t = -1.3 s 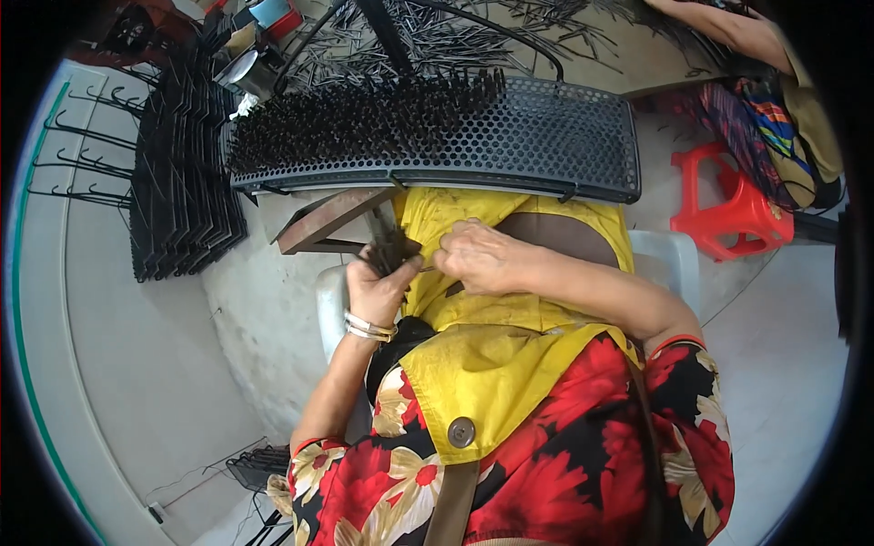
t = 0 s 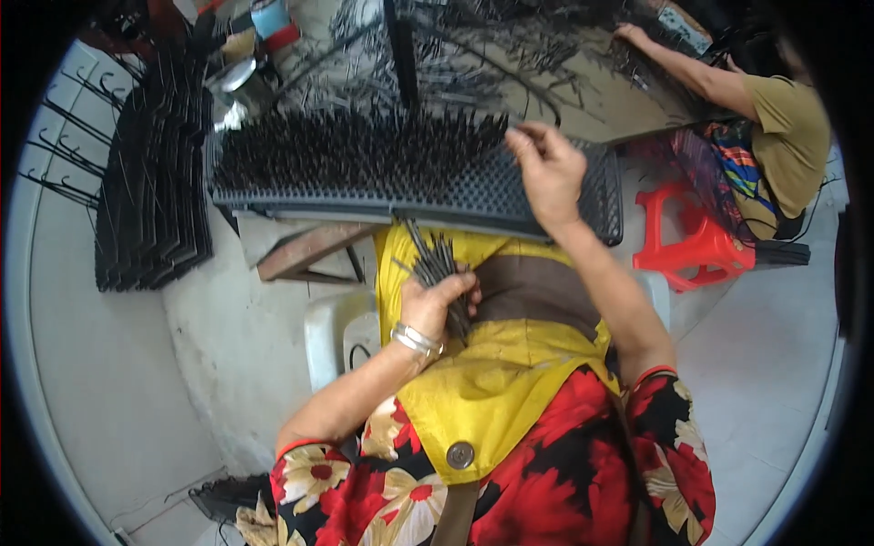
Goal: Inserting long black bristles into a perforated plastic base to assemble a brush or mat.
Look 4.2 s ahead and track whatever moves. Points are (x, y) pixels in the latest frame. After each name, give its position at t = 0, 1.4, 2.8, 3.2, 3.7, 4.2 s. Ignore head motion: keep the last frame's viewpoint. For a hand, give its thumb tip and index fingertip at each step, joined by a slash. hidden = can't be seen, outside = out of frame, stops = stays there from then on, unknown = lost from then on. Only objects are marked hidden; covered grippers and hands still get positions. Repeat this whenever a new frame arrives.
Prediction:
left hand: (471, 279)/(462, 270) (481, 292)/(473, 285) (462, 270)/(456, 262) (460, 267)/(460, 266) (462, 276)/(461, 273) (466, 266)/(461, 257)
right hand: (516, 135)/(519, 129) (488, 137)/(497, 141) (475, 233)/(475, 206) (523, 186)/(523, 182) (476, 165)/(474, 152) (484, 225)/(482, 216)

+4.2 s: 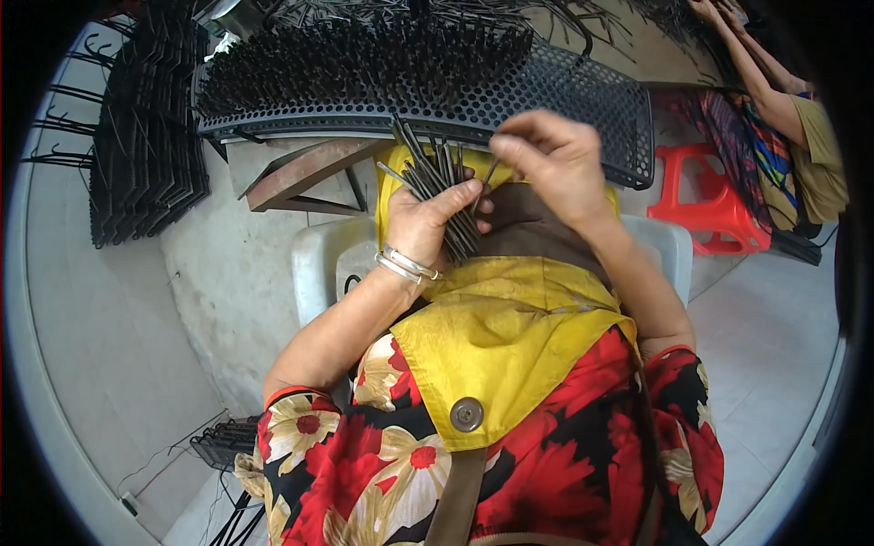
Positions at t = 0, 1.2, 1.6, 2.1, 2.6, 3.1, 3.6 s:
long black bristle: hidden (492, 148) (493, 160) (473, 156) (475, 160) hidden hidden
left hand: (477, 186)/(472, 176) (470, 180)/(462, 175) (472, 178)/(467, 178) (475, 182)/(472, 189) (478, 186)/(474, 193) stops
right hand: (501, 140)/(499, 131) (512, 106)/(509, 94) (508, 108)/(502, 95) (515, 94)/(517, 85) (486, 89)/(482, 79) (512, 85)/(515, 76) (470, 74)/(468, 64)

